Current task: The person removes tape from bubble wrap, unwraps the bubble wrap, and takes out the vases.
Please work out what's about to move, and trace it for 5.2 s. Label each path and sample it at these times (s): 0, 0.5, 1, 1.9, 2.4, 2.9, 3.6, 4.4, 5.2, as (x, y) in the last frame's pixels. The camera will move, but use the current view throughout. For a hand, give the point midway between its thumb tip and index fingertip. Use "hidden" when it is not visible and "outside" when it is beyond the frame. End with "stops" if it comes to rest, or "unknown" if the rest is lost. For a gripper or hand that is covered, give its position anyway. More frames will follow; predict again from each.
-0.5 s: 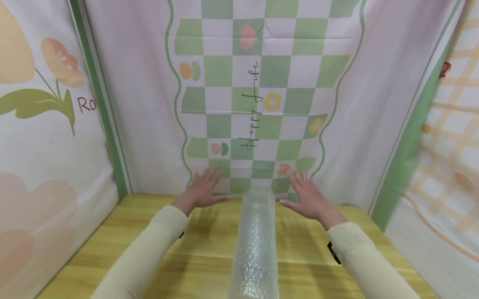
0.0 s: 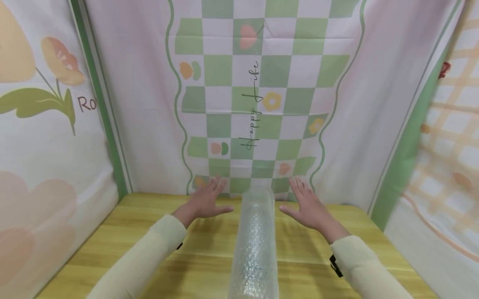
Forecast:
left hand: (239, 193) (241, 202) (245, 212) (252, 227) (258, 227) (257, 230) (257, 233) stops
right hand: (296, 194) (297, 204) (296, 214) (293, 234) (288, 248) (285, 257) (281, 260) (282, 265) (282, 261)

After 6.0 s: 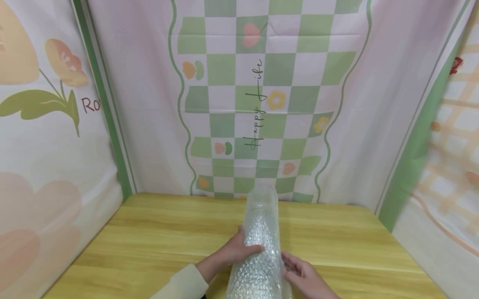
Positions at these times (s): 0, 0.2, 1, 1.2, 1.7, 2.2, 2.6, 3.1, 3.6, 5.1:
right hand: (292, 260) (292, 260) (293, 251) (291, 248) (288, 243) stops

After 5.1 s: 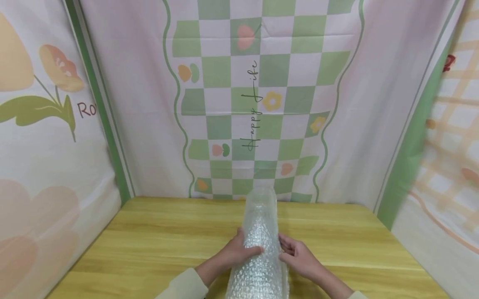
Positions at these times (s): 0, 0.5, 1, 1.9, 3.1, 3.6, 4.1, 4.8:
right hand: (288, 243) (289, 243) (290, 243) (292, 234) (284, 225) stops

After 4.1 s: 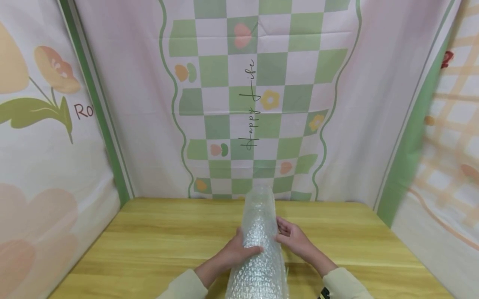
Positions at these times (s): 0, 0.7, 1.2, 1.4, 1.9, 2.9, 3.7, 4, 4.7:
right hand: (285, 225) (285, 225) (286, 225) (286, 225) (288, 224) (288, 223) (286, 213) (284, 212) (280, 210)

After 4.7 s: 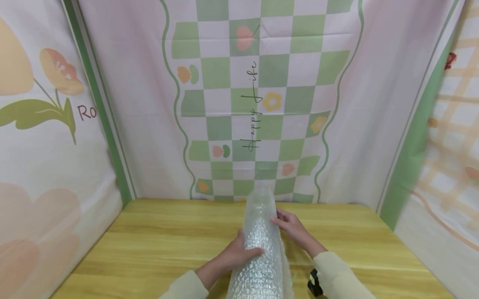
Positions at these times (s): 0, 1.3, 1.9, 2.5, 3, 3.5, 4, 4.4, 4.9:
right hand: (281, 212) (285, 215) (284, 215) (284, 215) (285, 216) (286, 217) (290, 219) (294, 222) (299, 226)

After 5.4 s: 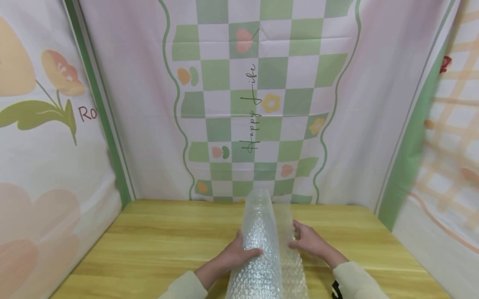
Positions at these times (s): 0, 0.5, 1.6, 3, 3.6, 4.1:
right hand: (301, 233) (305, 236) (297, 250) (292, 259) stops

